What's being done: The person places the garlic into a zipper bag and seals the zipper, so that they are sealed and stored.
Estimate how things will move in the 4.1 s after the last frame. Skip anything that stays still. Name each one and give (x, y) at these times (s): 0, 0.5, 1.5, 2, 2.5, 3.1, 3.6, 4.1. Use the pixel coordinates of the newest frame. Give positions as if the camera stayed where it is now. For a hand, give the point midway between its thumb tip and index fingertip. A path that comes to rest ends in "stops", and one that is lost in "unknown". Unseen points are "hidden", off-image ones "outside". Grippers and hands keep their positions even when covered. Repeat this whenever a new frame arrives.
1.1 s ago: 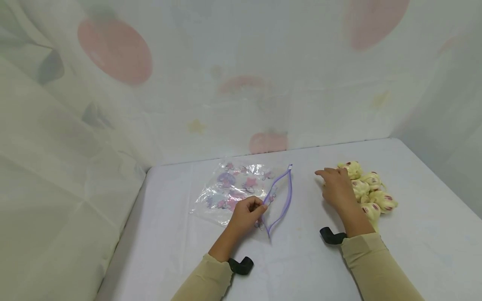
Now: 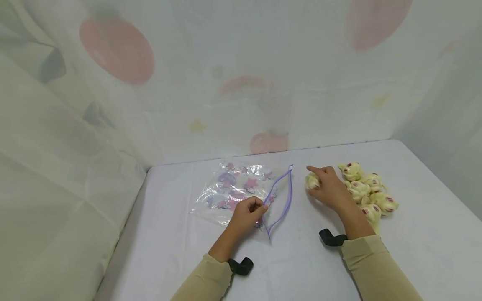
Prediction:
garlic bulb with purple marks: (313, 181) (311, 175) (284, 191) (281, 189) (278, 187) (271, 192) stops
garlic bulb with purple marks: (359, 191) (359, 191) (359, 191) (359, 191) (359, 191) (354, 190) (350, 189) (326, 191)
right hand: (304, 179) (303, 177) (281, 198) (281, 197) (275, 196) (320, 176) (344, 186) (320, 190)

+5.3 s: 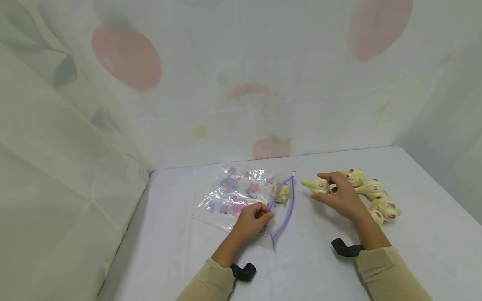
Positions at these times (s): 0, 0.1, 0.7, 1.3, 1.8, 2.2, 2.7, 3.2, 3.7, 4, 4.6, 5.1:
garlic bulb with purple marks: (319, 186) (317, 187) (299, 193) (289, 199) (280, 197) (272, 194) stops
garlic bulb with purple marks: (354, 177) (354, 177) (354, 177) (354, 177) (354, 177) (354, 177) (354, 177) (354, 177) (349, 177) (346, 177) (341, 177) (334, 180)
right hand: (311, 186) (309, 187) (291, 195) (282, 198) (281, 197) (278, 198) (284, 194) (328, 171) (335, 173) (334, 175) (333, 177) (326, 180)

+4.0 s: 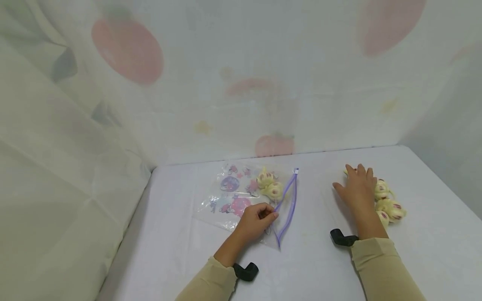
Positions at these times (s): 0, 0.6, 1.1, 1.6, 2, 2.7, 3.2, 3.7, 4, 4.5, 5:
garlic bulb with purple marks: (350, 177) (345, 177) (338, 180) (329, 185) (327, 183) (324, 183) (323, 182) (311, 189) (298, 192) (295, 195) (291, 199)
right hand: (337, 175) (336, 176) (329, 179) (322, 183) (322, 180) (317, 181) (319, 180) (306, 186) (292, 192) (287, 196) (282, 200)

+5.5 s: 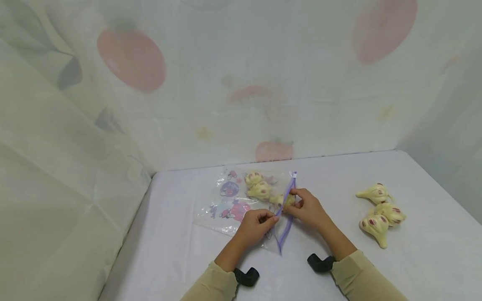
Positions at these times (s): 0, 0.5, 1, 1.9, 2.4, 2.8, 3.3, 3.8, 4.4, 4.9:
garlic bulb with purple marks: (288, 201) (283, 202) (272, 197) stops
garlic bulb with purple marks: (375, 225) (375, 225) (375, 225) (373, 225) (372, 225) (360, 222) (346, 215) (328, 208) (322, 206) (321, 199)
right hand: (283, 201) (282, 205) (277, 207) (334, 202) (359, 217) (350, 219) (337, 212) (320, 212) (311, 211) (310, 200)

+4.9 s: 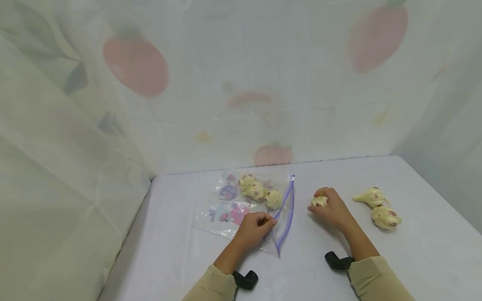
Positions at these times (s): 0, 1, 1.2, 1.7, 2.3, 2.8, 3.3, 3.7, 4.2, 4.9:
garlic bulb with purple marks: (319, 201) (314, 203) (312, 202) (312, 200) (299, 204) (292, 208) (287, 213) (281, 212) (272, 208) (270, 207)
right hand: (308, 203) (311, 199) (312, 199) (307, 196) (295, 205) (288, 209) (283, 215) (282, 218) (279, 219) (285, 211)

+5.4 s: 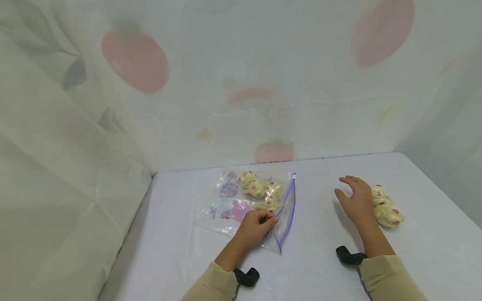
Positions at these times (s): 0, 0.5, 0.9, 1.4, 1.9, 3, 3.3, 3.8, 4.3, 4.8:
garlic bulb with purple marks: (378, 194) (364, 195) (353, 195) (335, 195) (330, 196) (329, 199) (329, 197) (327, 195) (318, 197) (303, 202)
garlic bulb with purple marks: (389, 215) (389, 215) (392, 213) (374, 200) stops
right hand: (335, 185) (355, 185) (344, 193) (330, 195) (322, 194) (325, 196) (325, 193) (321, 194) (311, 196) (296, 201)

